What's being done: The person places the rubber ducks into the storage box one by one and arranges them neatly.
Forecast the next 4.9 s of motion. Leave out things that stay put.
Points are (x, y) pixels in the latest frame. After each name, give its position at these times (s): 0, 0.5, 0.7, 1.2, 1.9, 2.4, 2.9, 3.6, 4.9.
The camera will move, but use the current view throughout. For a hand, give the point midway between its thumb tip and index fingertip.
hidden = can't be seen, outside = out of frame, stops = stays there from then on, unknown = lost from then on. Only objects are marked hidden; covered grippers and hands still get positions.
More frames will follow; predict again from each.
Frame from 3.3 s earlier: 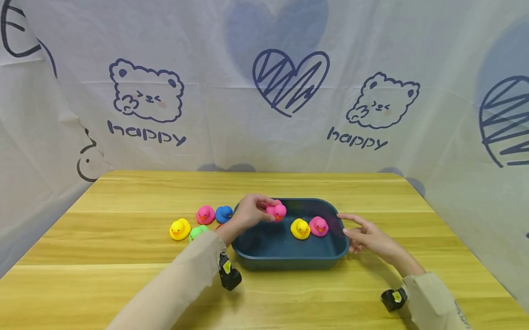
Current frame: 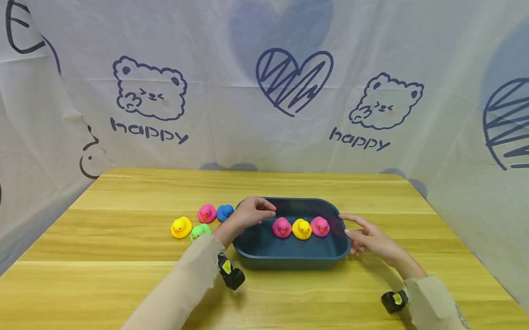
yellow rubber duck: (181, 227) (181, 227) (181, 227) (181, 227) (181, 227) (181, 227) (181, 227) (182, 227) (183, 212)
left hand: (273, 209) (267, 212) (264, 210) (252, 204) (213, 200) (192, 202) (180, 207) (184, 220) (185, 208)

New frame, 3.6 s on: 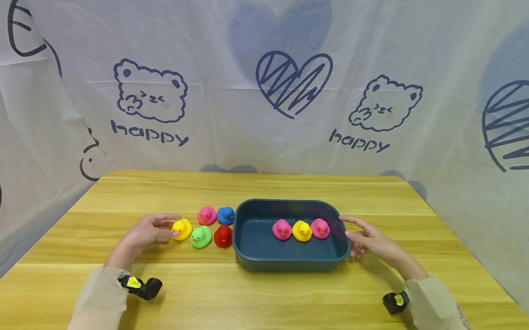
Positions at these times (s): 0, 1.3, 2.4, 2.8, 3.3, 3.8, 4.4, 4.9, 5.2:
yellow rubber duck: (182, 229) (183, 214) (237, 203) (252, 209) (267, 211) (265, 216) (270, 217) (268, 220) (266, 222)
left hand: (184, 222) (185, 210) (234, 201) (249, 206) (263, 208) stops

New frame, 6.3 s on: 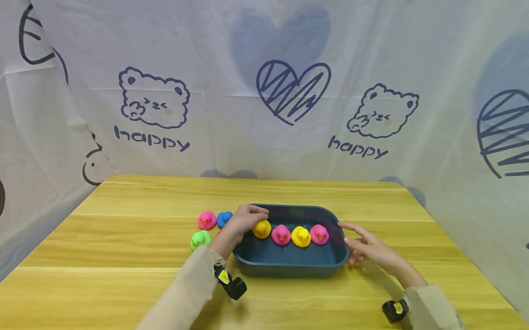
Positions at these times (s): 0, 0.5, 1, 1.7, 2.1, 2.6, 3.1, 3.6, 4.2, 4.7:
left hand: (266, 212) (266, 211) (265, 211) (254, 212) (243, 212) (220, 213) (202, 218) (202, 231) stops

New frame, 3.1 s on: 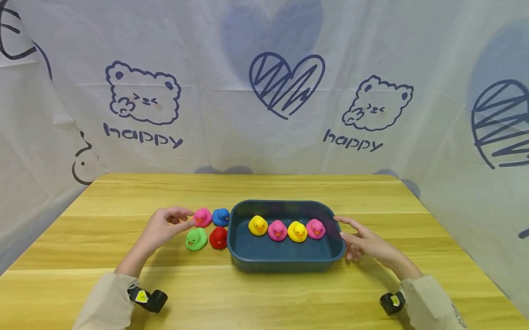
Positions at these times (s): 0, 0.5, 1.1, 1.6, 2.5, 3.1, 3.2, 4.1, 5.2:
green rubber duck: (197, 238) (197, 238) (196, 238) (197, 237) (197, 228) (208, 221) (211, 221) (249, 214) (295, 224)
left hand: (197, 216) (196, 230) (196, 232) (197, 232) (199, 227) (209, 222) (211, 221) (246, 214) (290, 222)

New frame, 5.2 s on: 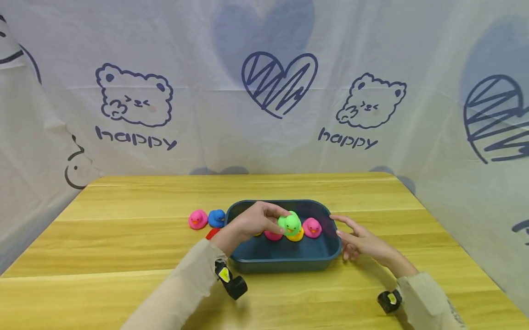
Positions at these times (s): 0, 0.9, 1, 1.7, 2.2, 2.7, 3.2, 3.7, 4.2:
green rubber duck: (290, 224) (309, 242) (309, 244) (305, 252) (303, 252) (310, 252) (319, 251) stops
left hand: (286, 222) (301, 235) (302, 237) (298, 247) (290, 235) (291, 228) (300, 230) (301, 236) (294, 233)

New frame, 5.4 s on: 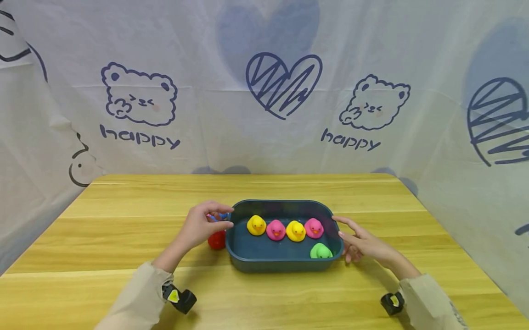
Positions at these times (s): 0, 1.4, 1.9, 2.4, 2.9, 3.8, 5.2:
red rubber duck: (217, 241) (217, 239) (216, 239) (213, 234) (209, 223) (232, 206) (293, 229)
left hand: (234, 215) (220, 233) (220, 234) (216, 230) (214, 221) (236, 206) (290, 223)

